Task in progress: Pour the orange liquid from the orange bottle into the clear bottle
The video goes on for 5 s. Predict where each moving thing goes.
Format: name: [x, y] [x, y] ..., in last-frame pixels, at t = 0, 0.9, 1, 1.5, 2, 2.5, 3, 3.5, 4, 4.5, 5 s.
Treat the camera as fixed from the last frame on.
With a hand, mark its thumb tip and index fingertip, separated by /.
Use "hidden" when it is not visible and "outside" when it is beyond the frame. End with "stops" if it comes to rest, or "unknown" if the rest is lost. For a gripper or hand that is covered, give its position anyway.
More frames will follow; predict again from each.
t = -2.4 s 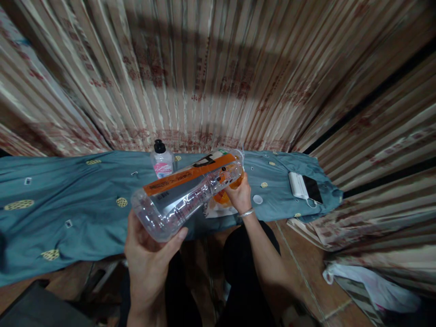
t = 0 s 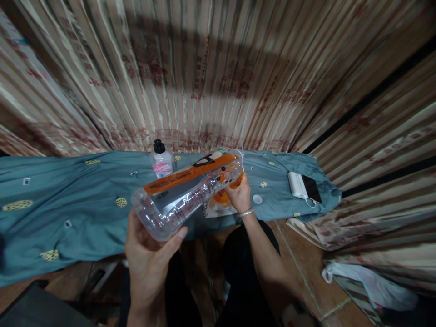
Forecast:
left hand: [186, 222]/[156, 201] [186, 221]/[154, 199] [185, 222]/[154, 200] [186, 222]/[154, 200] [186, 221]/[155, 200] [186, 221]/[154, 198] [187, 222]/[154, 199] [186, 222]/[156, 200] [186, 222]/[156, 199] [186, 221]/[147, 194] [182, 219]/[151, 192]

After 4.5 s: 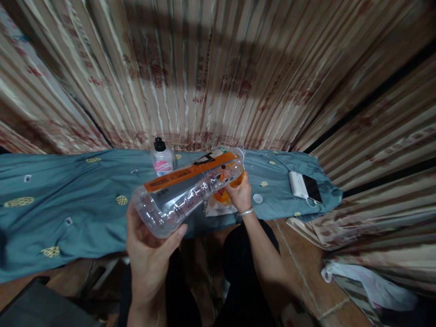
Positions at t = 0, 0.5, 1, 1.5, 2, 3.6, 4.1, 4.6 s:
large clear plastic bottle with orange label: [188, 190] [191, 187] [193, 183] [194, 181] [196, 180] [181, 183] stops
orange soap bottle: [228, 189] [227, 186] [228, 182] [230, 180] stops
left hand: [186, 219]/[147, 191] [182, 217]/[151, 190] [164, 200]/[170, 192] [166, 197]/[183, 192] [172, 199]/[188, 193] [194, 202]/[198, 198] [203, 187]/[203, 182] unknown
right hand: [220, 181]/[233, 174] [221, 180]/[234, 174] [221, 180]/[234, 174] [221, 181]/[241, 167] [226, 181]/[256, 162] [170, 199]/[191, 167] [241, 207]/[249, 189] [226, 204]/[227, 196]

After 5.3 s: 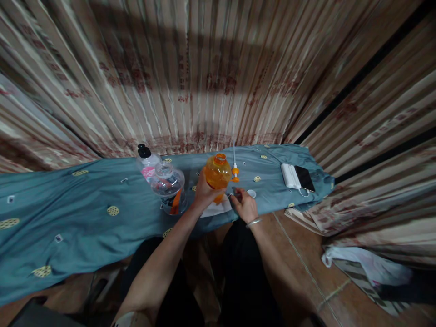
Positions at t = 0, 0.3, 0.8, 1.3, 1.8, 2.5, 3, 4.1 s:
orange pump head with white tube: [235, 171] [235, 171] [235, 170] [239, 169] [303, 195] [339, 182] hidden [220, 158]
left hand: [216, 174]/[211, 168] [214, 173]/[210, 167] [218, 179]/[210, 168] [222, 190]/[209, 172] [216, 180]/[211, 172] stops
right hand: [232, 196]/[233, 190] [245, 191]/[248, 183] [234, 175]/[240, 169] [235, 172]/[238, 172] [302, 208]/[304, 193] [344, 197]/[326, 174] unknown

